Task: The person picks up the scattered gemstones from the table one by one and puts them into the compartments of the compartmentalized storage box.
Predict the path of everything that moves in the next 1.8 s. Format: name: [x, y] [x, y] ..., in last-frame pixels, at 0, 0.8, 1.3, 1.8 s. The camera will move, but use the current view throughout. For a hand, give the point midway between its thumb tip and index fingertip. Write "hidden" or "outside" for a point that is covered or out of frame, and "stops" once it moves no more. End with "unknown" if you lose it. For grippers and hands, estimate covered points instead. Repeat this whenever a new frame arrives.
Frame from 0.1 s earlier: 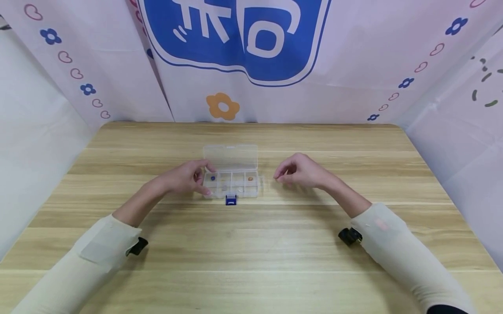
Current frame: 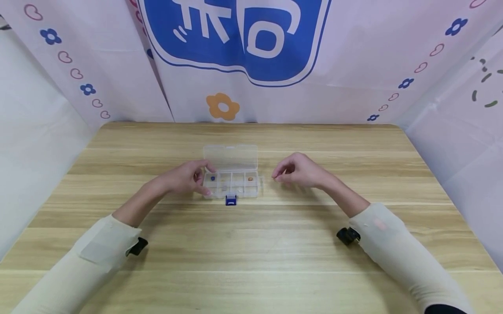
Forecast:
small orange gemstone: [274, 179] [256, 180] [251, 183] hidden
right hand: [268, 179] [251, 181] [246, 183] unknown

